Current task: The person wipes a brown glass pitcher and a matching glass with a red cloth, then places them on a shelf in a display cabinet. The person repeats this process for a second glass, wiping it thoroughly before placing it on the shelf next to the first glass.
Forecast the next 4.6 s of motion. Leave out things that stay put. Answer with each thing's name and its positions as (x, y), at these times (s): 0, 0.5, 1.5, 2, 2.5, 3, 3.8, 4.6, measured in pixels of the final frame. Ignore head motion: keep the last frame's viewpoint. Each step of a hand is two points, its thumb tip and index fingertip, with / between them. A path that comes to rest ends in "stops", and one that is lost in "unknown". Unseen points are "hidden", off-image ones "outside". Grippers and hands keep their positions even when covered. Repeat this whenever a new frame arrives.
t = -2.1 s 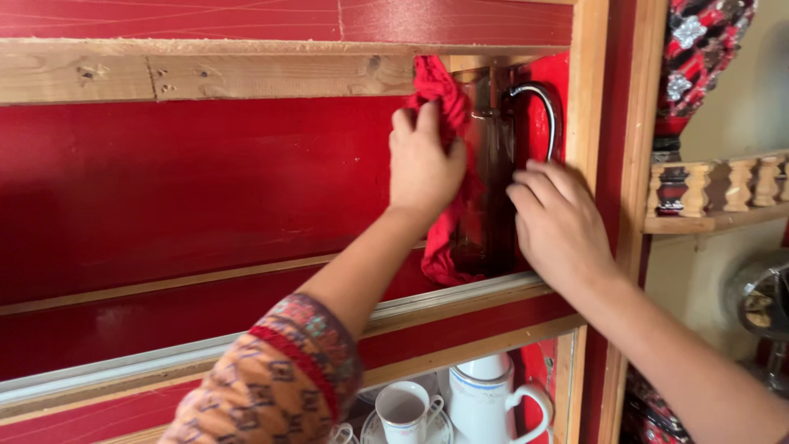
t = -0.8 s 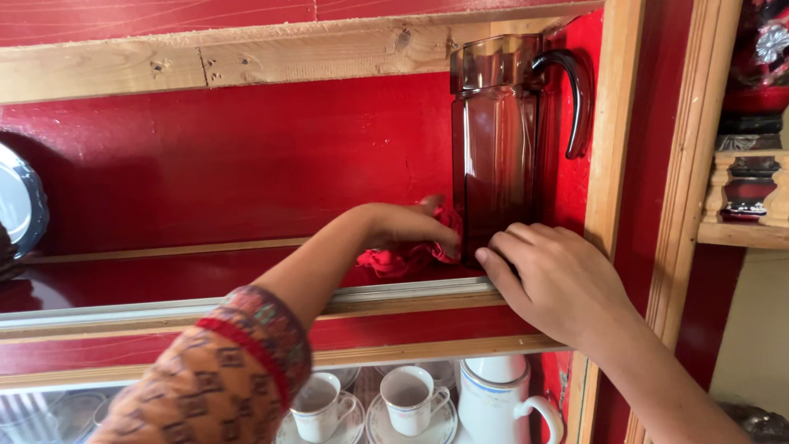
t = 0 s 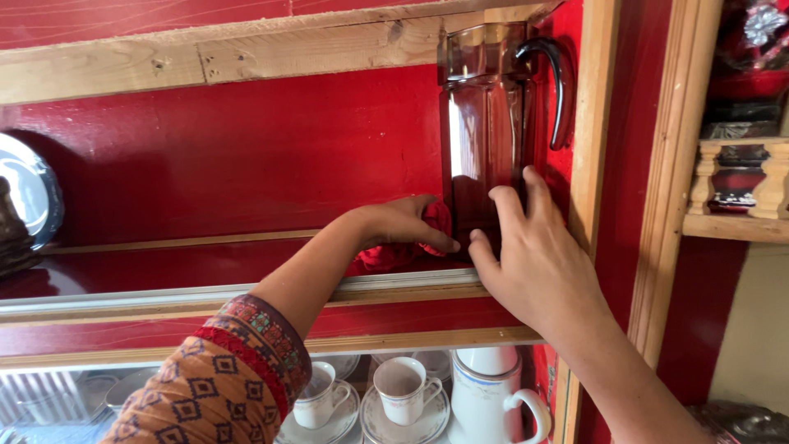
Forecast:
red cloth: (407, 245) (374, 243) (191, 233) (262, 250) (413, 282) (76, 378) outside hidden
left hand: (453, 253)/(435, 203) (393, 265)/(384, 261) (227, 261)/(217, 260) (319, 253)/(309, 257) (424, 372)/(437, 346) (174, 382)/(154, 361) outside unknown
right hand: (478, 231)/(501, 193) (475, 227)/(492, 201) (463, 220)/(480, 206) unknown

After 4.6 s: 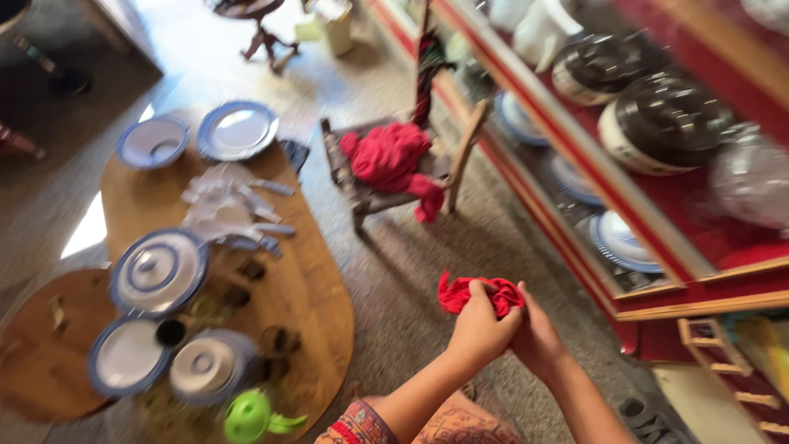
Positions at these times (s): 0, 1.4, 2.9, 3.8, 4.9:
red cloth: (478, 295) (404, 439) outside (325, 440) outside
brown drinking glass: (281, 342) (281, 342) (285, 333) hidden outside
left hand: (513, 310)/(488, 295) (362, 438)/(363, 432) (295, 348)/(296, 346) (319, 413)/(342, 402) outside
right hand: (525, 287)/(489, 292) (405, 422)/(423, 405) (353, 442)/(379, 440) outside/(348, 426) outside

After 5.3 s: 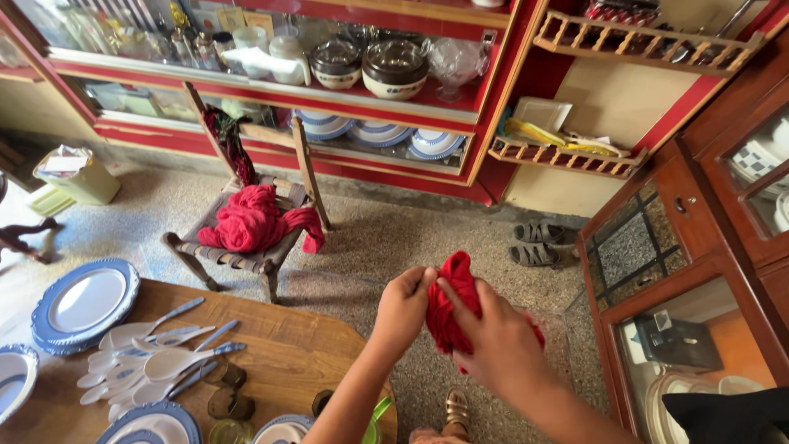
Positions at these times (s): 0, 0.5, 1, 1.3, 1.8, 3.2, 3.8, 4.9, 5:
red cloth: (454, 302) (524, 312) (617, 302) (633, 250) (674, 240) (580, 160) (557, 120) (529, 73) (532, 59)
brown drinking glass: (513, 349) (570, 352) (669, 325) (710, 294) (771, 247) (611, 84) (581, 84) (556, 14) (549, 4)
left hand: (431, 271)/(437, 276) (507, 256)/(500, 291) (624, 260)/(595, 278) (617, 213)/(599, 232) (673, 201)/(651, 231) (600, 86)/(574, 119) (573, 72)/(549, 99) (535, 22)/(529, 46) (533, 21)/(525, 45)
right hand: (454, 355)/(443, 269) (514, 334)/(512, 276) (606, 305)/(594, 268) (604, 295)/(645, 236) (686, 251)/(668, 205) (562, 180)/(609, 148) (554, 127)/(577, 99) (527, 77)/(533, 59) (535, 57)/(525, 51)

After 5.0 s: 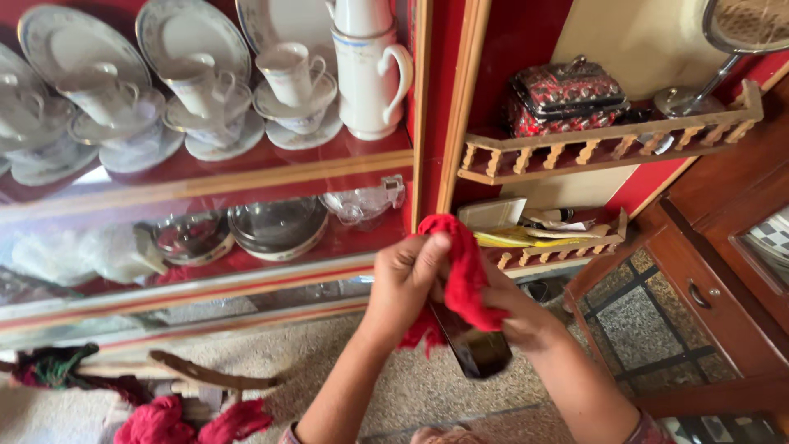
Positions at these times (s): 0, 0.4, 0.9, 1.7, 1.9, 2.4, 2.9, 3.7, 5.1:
red cloth: (460, 274) (404, 332) (388, 310) (397, 253) (372, 228) (366, 258) (353, 266) (374, 303) (297, 278)
brown drinking glass: (469, 329) (385, 274) (359, 263) (332, 257) (346, 253) (329, 245) (318, 249) (359, 276) (276, 257)
left hand: (443, 237)/(442, 270) (359, 204)/(360, 215) (359, 295)/(344, 242) (345, 275)/(341, 240) (357, 286)/(335, 232) (338, 269)/(318, 212) (317, 272)/(309, 214) (331, 285)/(352, 245) (246, 228)/(270, 219)
right hand: (465, 292)/(445, 241) (422, 293)/(398, 274) (399, 291)/(390, 273) (398, 246)/(414, 210) (376, 229)/(364, 190) (368, 252)/(358, 230) (372, 306)/(345, 265) (395, 306)/(361, 279) (325, 307)/(313, 266)

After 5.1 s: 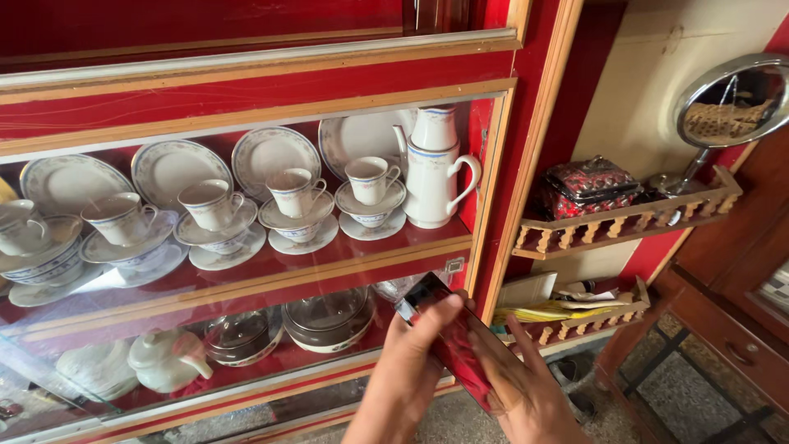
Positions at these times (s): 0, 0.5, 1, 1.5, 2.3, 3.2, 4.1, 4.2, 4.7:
red cloth: (459, 355) outside (481, 408) (579, 397) (626, 419) (663, 443) outside outside outside
brown drinking glass: (451, 333) (443, 421) (476, 381) (568, 362) (634, 396) (688, 436) (674, 430) (681, 436) (655, 435)
left hand: (450, 305)/(450, 297) outside/(462, 369) (485, 361)/(475, 333) (573, 337)/(547, 322) (683, 366)/(623, 339) (758, 426)/(693, 385) outside/(700, 402) outside/(746, 420) (709, 422)/(645, 391)
right hand: (488, 383)/(482, 339) (467, 403)/(445, 362) (492, 423)/(493, 368) (588, 411)/(574, 355) (657, 427)/(646, 379) outside/(687, 413) outside/(664, 417) outside/(655, 415) outside/(669, 425)

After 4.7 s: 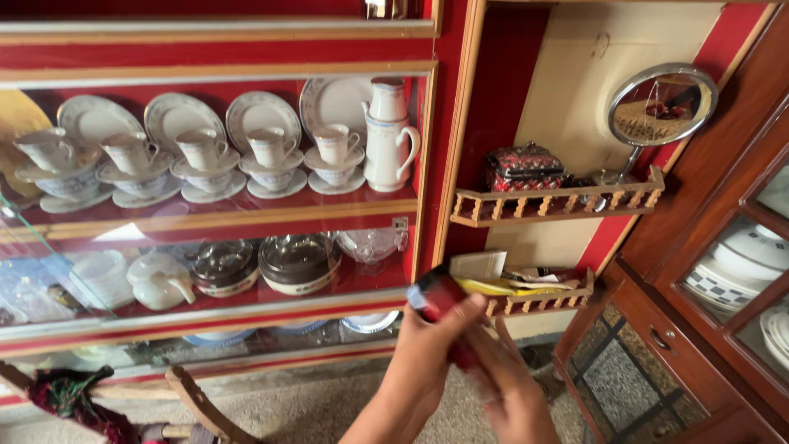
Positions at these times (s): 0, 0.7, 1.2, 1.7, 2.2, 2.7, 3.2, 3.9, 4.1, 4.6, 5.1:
red cloth: (459, 339) (423, 341) (323, 333) (335, 369) (351, 357) (361, 295) (361, 318) (329, 344) (321, 336) (308, 374) (310, 353)
brown drinking glass: (459, 324) (416, 325) (309, 316) (308, 329) (329, 317) (344, 277) (337, 278) (311, 311) (302, 317) (287, 338) (291, 313)
left hand: (474, 303)/(457, 293) (424, 316)/(406, 291) (303, 288)/(296, 276) (270, 314)/(286, 285) (299, 312)/(311, 269) (327, 251)/(317, 239) (322, 267)/(321, 241) (288, 300)/(308, 267) (293, 291)/(291, 277) (255, 354)/(303, 315) (272, 302)/(284, 284)
right hand: (476, 372)/(478, 325) (437, 361)/(438, 332) (328, 358)/(342, 316) (347, 363)/(353, 333) (362, 348)/(367, 326) (370, 310)/(382, 290) (360, 298)/(362, 284) (343, 336)/(342, 312) (324, 350)/(336, 319) (316, 357)/(321, 326) (317, 340)/(320, 315)

